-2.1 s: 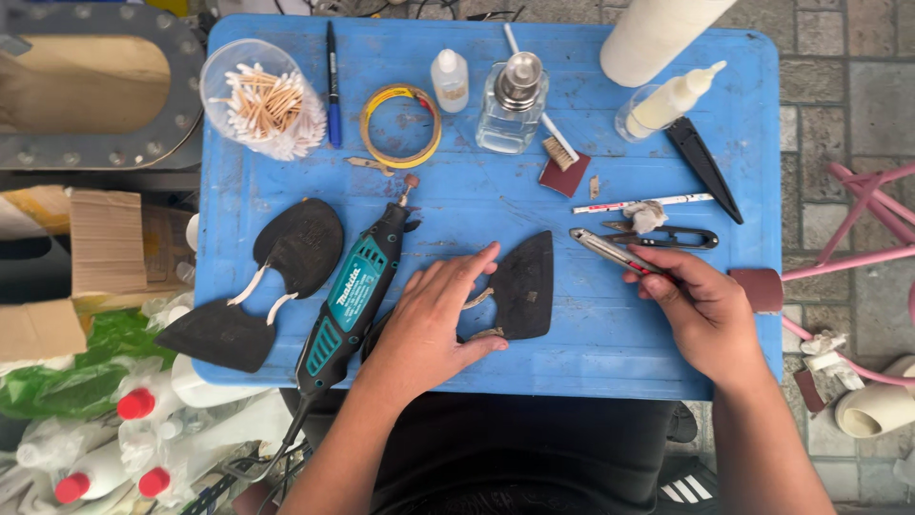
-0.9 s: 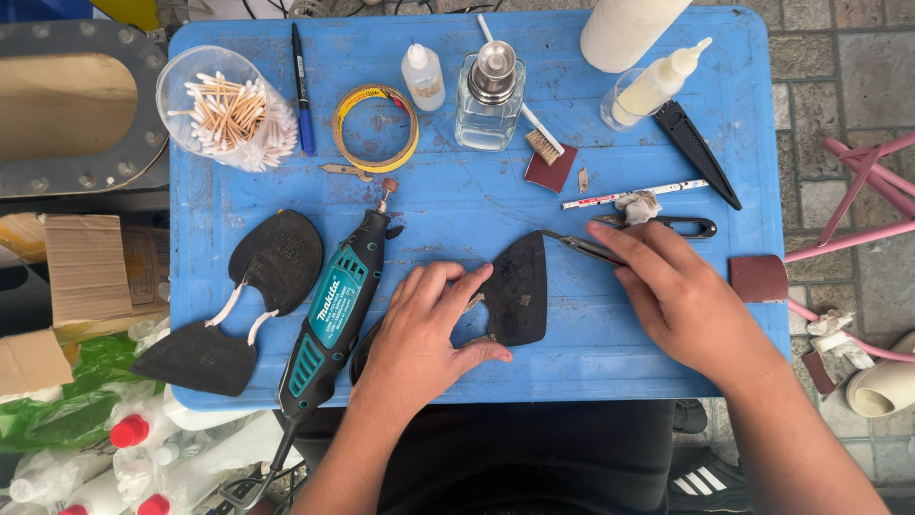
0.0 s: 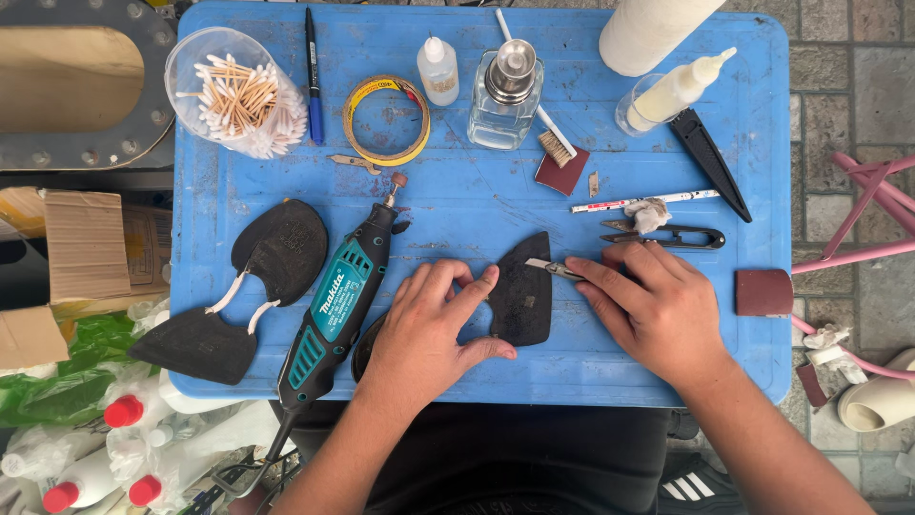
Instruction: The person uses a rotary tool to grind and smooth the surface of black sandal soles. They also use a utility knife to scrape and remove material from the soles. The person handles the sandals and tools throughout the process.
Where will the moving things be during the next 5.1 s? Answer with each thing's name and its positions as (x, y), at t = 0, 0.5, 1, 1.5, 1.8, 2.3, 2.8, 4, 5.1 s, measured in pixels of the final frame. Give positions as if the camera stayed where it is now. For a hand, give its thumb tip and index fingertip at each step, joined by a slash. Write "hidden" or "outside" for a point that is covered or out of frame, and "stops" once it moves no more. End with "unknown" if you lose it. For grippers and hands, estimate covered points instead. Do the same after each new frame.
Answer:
right hand: (579, 284)/(573, 259) (583, 287)/(572, 267) (578, 295)/(575, 276) (577, 277)/(566, 249) (566, 275)/(568, 253) (566, 281)/(571, 268) (563, 276)/(570, 265) (558, 288)/(562, 277) (560, 278)/(566, 265)

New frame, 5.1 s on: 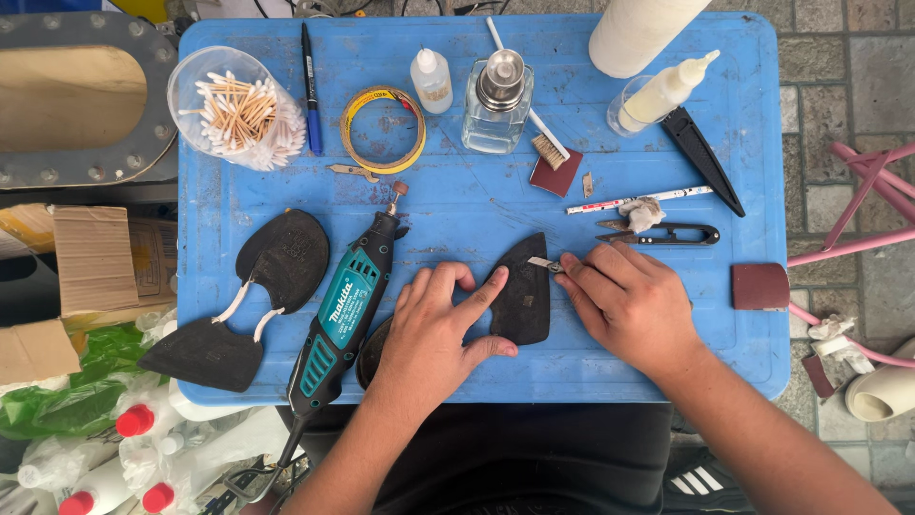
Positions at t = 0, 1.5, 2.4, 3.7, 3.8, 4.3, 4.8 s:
utility knife with silver blade: (586, 276) (630, 263) (596, 255) (592, 265) stops
black two-piece sandal sole with white connectors: (510, 298) (508, 287) (513, 276) (506, 284) stops
left hand: (516, 361)/(507, 274) (507, 346)/(487, 267) (518, 330)/(499, 283) (514, 337)/(484, 312) (515, 338)/(472, 324) (515, 338)/(470, 324) (515, 337)/(476, 318)
right hand: (559, 278)/(565, 265) (629, 286)/(621, 246) (571, 257)/(573, 234) (568, 268)/(576, 249) (570, 274)/(578, 256) stops

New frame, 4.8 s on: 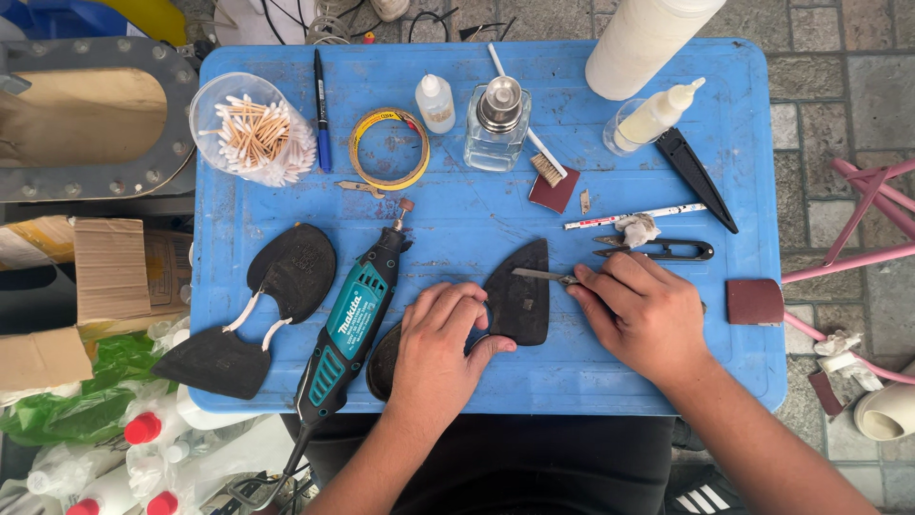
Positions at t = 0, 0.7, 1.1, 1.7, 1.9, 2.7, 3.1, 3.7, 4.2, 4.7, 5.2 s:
left hand: (516, 350)/(478, 330) (541, 333)/(521, 258) (542, 335)/(522, 268) (541, 336)/(522, 259) (543, 334)/(522, 270) (541, 333)/(519, 270) (542, 333)/(521, 262) (540, 335)/(522, 264) (542, 332)/(520, 270) (540, 334)/(520, 274) (539, 336)/(521, 264)

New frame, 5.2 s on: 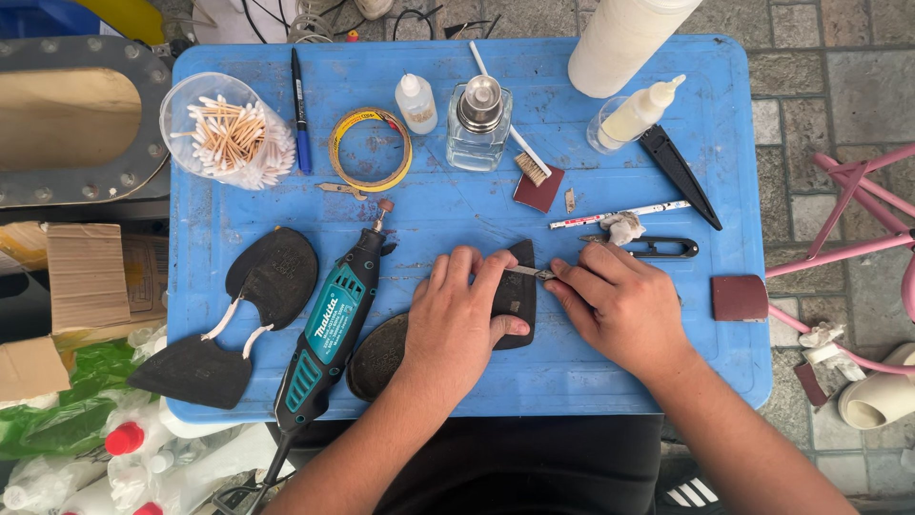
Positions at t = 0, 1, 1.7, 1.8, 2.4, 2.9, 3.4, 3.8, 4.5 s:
left hand: (528, 335)/(508, 263) (529, 340)/(500, 281) (531, 336)/(504, 279) (531, 336)/(507, 270) (532, 336)/(508, 278) (532, 335)/(506, 289) stops
right hand: (549, 286)/(556, 270) (556, 298)/(559, 279) (554, 299)/(558, 281) (554, 291)/(561, 275) (554, 298)/(560, 281) stops

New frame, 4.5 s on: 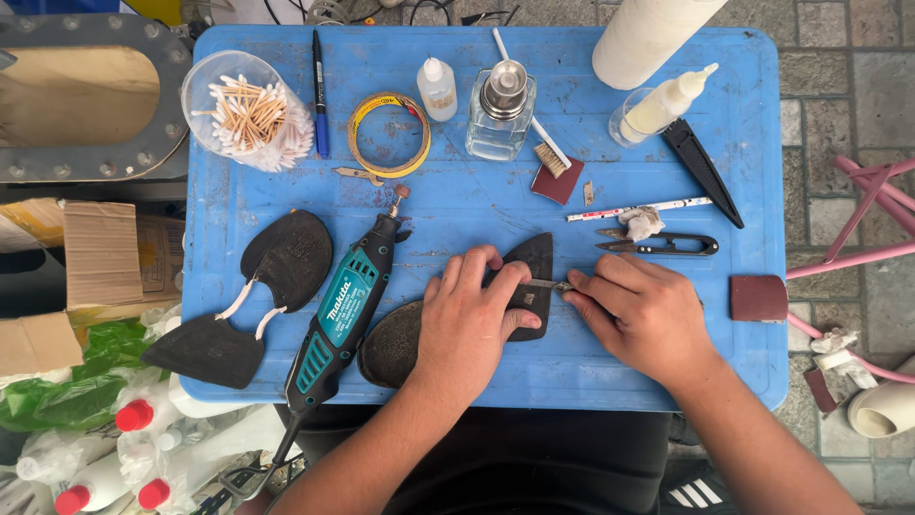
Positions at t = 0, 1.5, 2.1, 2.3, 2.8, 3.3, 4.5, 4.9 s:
utility knife with silver blade: (593, 289) (593, 299) (620, 305) (614, 305) (607, 300) (607, 300) (600, 305) (599, 301)
left hand: (542, 323)/(522, 278) (541, 322)/(522, 289) (540, 360)/(535, 327) (546, 348)/(541, 317) (546, 336)/(541, 320) stops
right hand: (569, 298)/(574, 282) (571, 308)/(572, 292) (592, 313)/(595, 297) (581, 308)/(589, 301) (572, 296)/(588, 296) (570, 295)/(585, 299) (561, 294)/(576, 298) (561, 290)/(575, 295)

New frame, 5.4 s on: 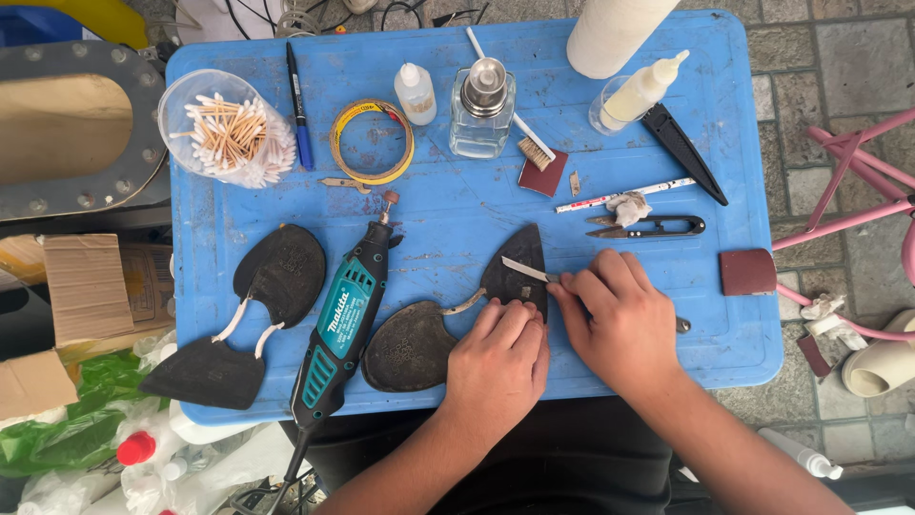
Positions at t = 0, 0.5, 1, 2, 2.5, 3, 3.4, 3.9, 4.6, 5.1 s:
utility knife with silver blade: (590, 290) (585, 284) (583, 277) (588, 295) (590, 301) (619, 228) (606, 230) (609, 240) (602, 238) (655, 175)
black two-piece sandal sole with white connectors: (502, 282) (501, 282) (500, 280) (499, 282) (498, 285) (496, 286) (505, 295) (515, 296) (511, 297) (512, 282)
left hand: (544, 328)/(538, 317) (544, 324)/(536, 320) (541, 325)/(535, 317) (541, 326)/(534, 317) (544, 331)/(535, 324) (537, 344)/(553, 311) (558, 357)/(566, 333) (531, 312)/(505, 255) (508, 287)/(505, 255) (539, 279)/(502, 242)
right hand: (554, 282)/(568, 286) (550, 277)/(564, 280) (549, 273)/(563, 276) (551, 289)/(565, 292) (571, 310)/(577, 294) (609, 237)/(610, 202) (604, 240)/(594, 202) (599, 247)/(593, 213) (598, 250)/(596, 211) (655, 196)/(656, 149)

